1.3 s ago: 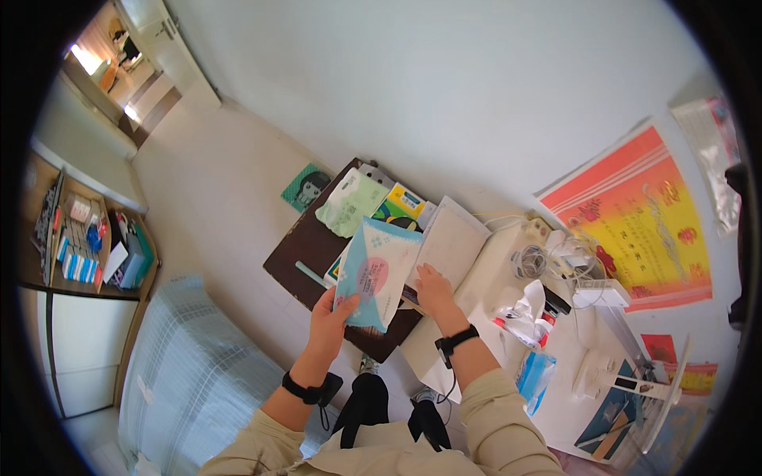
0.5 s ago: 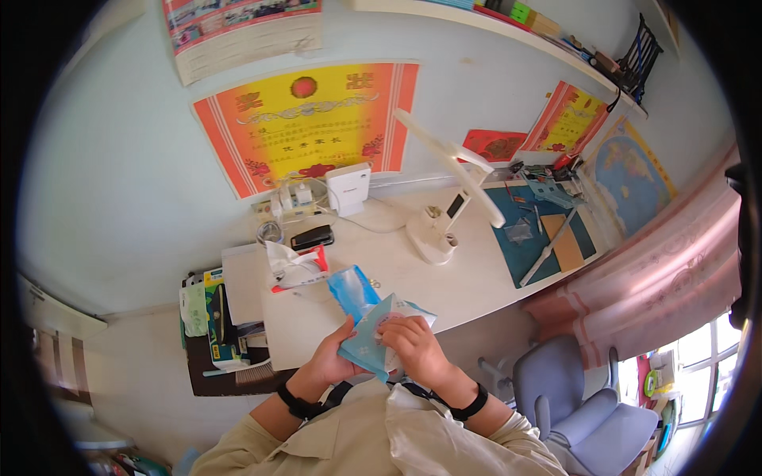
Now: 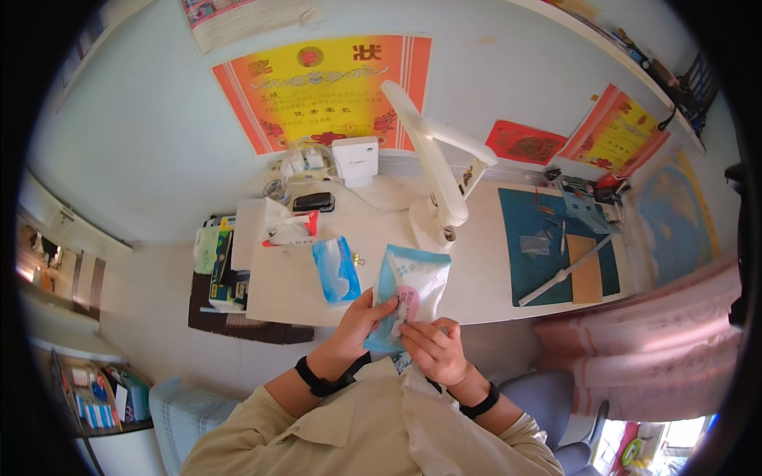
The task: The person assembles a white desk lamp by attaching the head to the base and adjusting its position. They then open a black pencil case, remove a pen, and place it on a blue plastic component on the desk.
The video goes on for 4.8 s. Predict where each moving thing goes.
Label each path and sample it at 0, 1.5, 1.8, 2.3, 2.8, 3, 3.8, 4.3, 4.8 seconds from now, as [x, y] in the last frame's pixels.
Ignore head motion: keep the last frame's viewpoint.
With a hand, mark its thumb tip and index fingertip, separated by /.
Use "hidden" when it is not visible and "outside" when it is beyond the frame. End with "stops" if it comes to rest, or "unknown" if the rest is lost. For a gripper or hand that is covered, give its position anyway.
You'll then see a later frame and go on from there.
light blue and white wet wipe pack with pink label: [407, 297] [393, 289] [391, 278] [381, 266] [389, 268] [378, 274] [282, 277] stops
white wet wipe: hidden hidden [414, 285] [471, 264] [454, 262] [448, 262] [423, 260] [435, 285] [444, 281]
left hand: [393, 297]/[398, 290] [394, 269]/[400, 263] [395, 270]/[400, 257] [366, 252]/[389, 251] [375, 256]/[393, 257] [375, 271]/[380, 259] [269, 265]/[257, 257] [436, 279]/[434, 266] [443, 276]/[433, 267]
right hand: [412, 347]/[406, 339] [403, 297]/[406, 292] [421, 285]/[426, 285] [481, 241]/[474, 248] [405, 295]/[390, 273] [396, 296]/[383, 279] [445, 247]/[423, 237] [442, 263]/[426, 259] [457, 266]/[439, 261]

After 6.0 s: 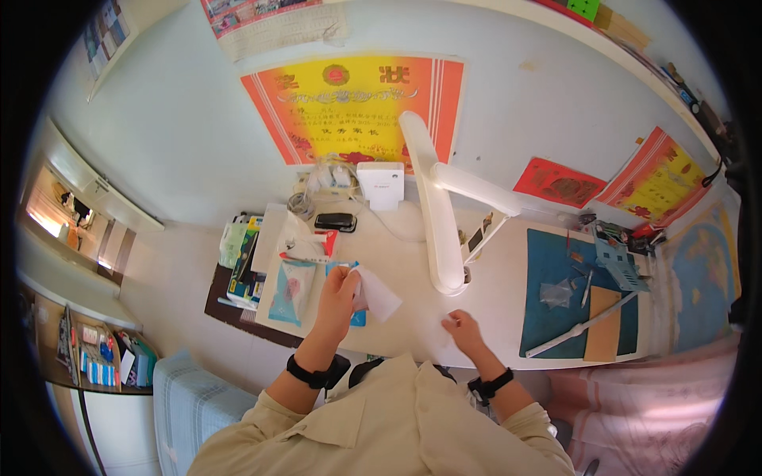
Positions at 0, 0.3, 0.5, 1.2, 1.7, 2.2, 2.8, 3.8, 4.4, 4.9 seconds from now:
white wet wipe: [376, 294] [383, 299] [414, 303] [454, 324] [452, 318] [482, 199] [407, 278] [402, 258] [421, 196] [437, 221]
white wet wipe: [442, 334] [437, 320] stops
white folding desk lamp: [470, 196] [470, 196] [470, 196] [470, 196] [470, 196] [452, 186] [462, 192] [465, 196] [469, 193] [474, 193]
left hand: [354, 273]/[353, 278] [377, 283]/[372, 282] [410, 297]/[405, 289] [418, 274]/[426, 274] [445, 321]/[449, 309] [395, 265]/[437, 264] [392, 259]/[412, 245] [384, 256]/[409, 248] [390, 229]/[431, 262] [404, 229]/[434, 286]
right hand: [441, 322]/[449, 318] [417, 324]/[428, 301] [410, 322]/[413, 309] [483, 306]/[470, 305] [467, 307]/[453, 307] [502, 232]/[500, 225] [441, 324]/[414, 294] [419, 306]/[408, 270] [448, 241]/[435, 220] [442, 227]/[436, 218]

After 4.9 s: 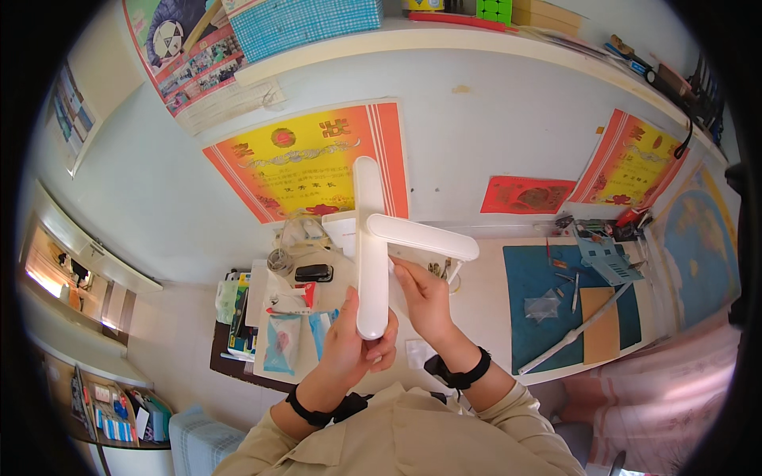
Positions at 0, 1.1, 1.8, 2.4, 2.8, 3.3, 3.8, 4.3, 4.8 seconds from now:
white wet wipe: [391, 267] [424, 234] [444, 230] [450, 226] [418, 233] [449, 245] [397, 227] [395, 172] [406, 174]
white folding desk lamp: [417, 237] [399, 228] [398, 228] [395, 224] [392, 218] [422, 219] [404, 210] [415, 244] [414, 245]
left hand: [350, 286]/[386, 334] [350, 279]/[382, 267] [350, 281]/[381, 269] [345, 274]/[376, 262] [335, 256]/[376, 255] [336, 207]/[357, 206] [354, 211]/[386, 190] [376, 205]/[397, 195] [380, 202]/[401, 194]
right hand: [395, 273]/[391, 263] [428, 252]/[433, 223] [448, 247]/[449, 223] [456, 220]/[447, 215] [423, 223]/[416, 218] [452, 244]/[442, 232] [424, 242]/[401, 224] [421, 203]/[405, 174] [428, 204]/[414, 180]

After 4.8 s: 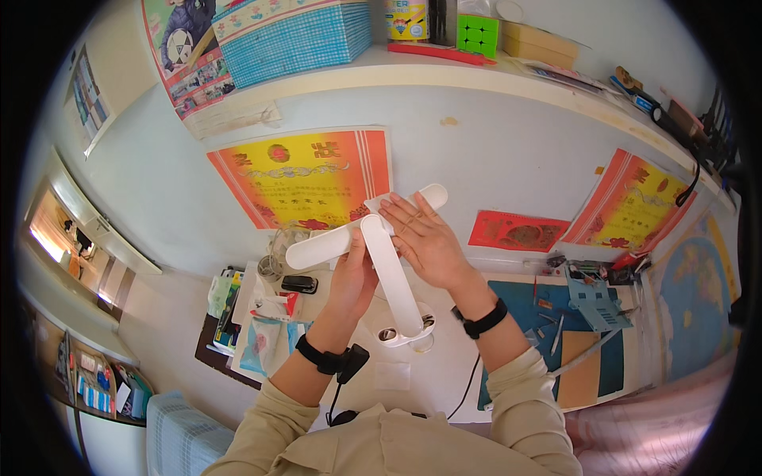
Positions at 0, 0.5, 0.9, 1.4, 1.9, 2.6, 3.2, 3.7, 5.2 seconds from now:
white wet wipe: [381, 205] [386, 209] [431, 191] [443, 186] [383, 209] [397, 239] [400, 233] [422, 202] [395, 306]
white folding desk lamp: [392, 271] [393, 272] [398, 271] [400, 278] [395, 276] [394, 278] [393, 274] [399, 274] [383, 255]
right hand: [400, 236]/[389, 211] [399, 235]/[391, 213] [440, 198]/[439, 179] [445, 188]/[437, 183] [402, 235]/[391, 207] [410, 251]/[397, 240] [423, 239]/[408, 229] [435, 216]/[418, 190] [414, 308]/[395, 285]

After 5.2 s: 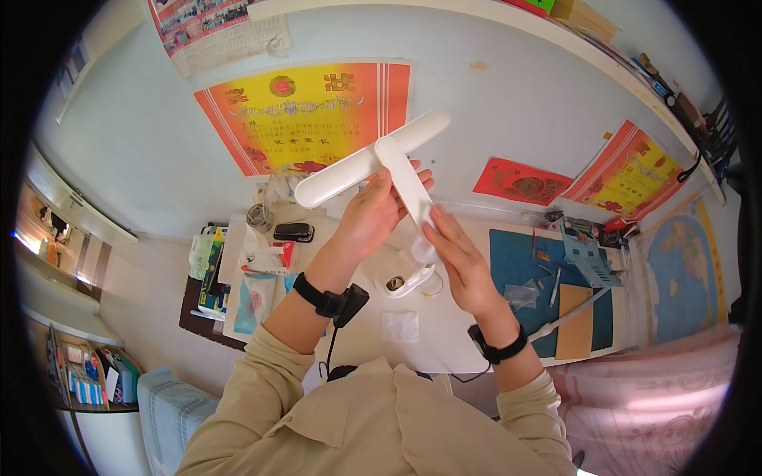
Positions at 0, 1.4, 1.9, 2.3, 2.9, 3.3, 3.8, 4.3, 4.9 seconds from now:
white wet wipe: [424, 248] [404, 257] [399, 261] [397, 268] [393, 264] [399, 261] [407, 311] [448, 309] hidden
white folding desk lamp: [411, 193] [361, 211] [355, 210] [354, 209] [356, 214] [357, 219] [369, 213] [414, 197] [386, 248]
left hand: [382, 165]/[416, 163] [388, 250]/[393, 225] [387, 254]/[390, 225] [385, 253]/[389, 224] [391, 256]/[396, 229] [401, 257]/[403, 234] [415, 253]/[415, 229] [437, 205]/[430, 194] [417, 229]/[413, 222]
right hand: [443, 250]/[426, 224] [396, 267]/[405, 249] [383, 278]/[401, 256] [384, 284]/[396, 265] [395, 269]/[394, 265] [404, 260]/[401, 259] [413, 313]/[412, 311] [448, 309]/[448, 303] [432, 296]/[436, 286]

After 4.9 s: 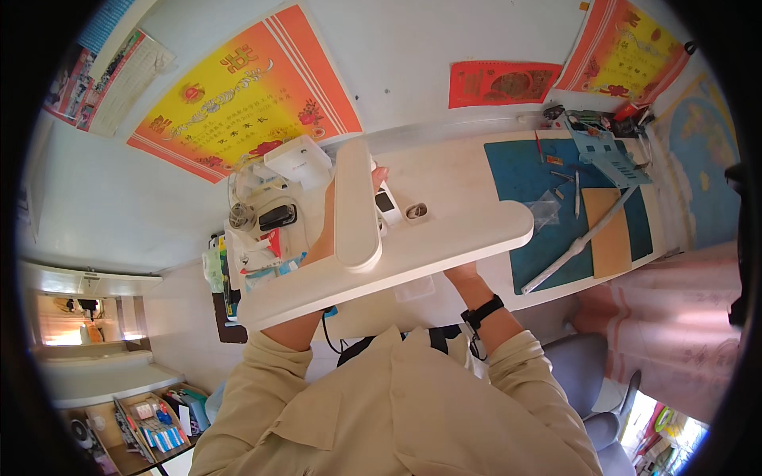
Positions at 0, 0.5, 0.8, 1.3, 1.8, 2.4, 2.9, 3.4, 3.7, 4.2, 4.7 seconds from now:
white folding desk lamp: [356, 208] [352, 202] [354, 203] [354, 207] [375, 199] [338, 202] [349, 216] [332, 216] [311, 217] [319, 221] [345, 215]
small white pen holder cup: [417, 213] [417, 213] [417, 213] [412, 212] [412, 194] [459, 189] [462, 195] stops
left hand: [383, 176]/[379, 168] [378, 201]/[378, 187] [373, 205]/[372, 192] [375, 227]/[371, 217] [387, 222]/[381, 214] [390, 222]/[383, 217] [392, 221]/[384, 217] stops
right hand: [440, 237]/[441, 225] [411, 247]/[408, 236] [433, 220]/[433, 203] [419, 219]/[414, 210] [426, 203]/[414, 194] [454, 203]/[451, 182] [408, 216]/[407, 198] [418, 241]/[416, 227] [406, 240]/[403, 224] [413, 230]/[414, 210] [439, 237]/[439, 224]

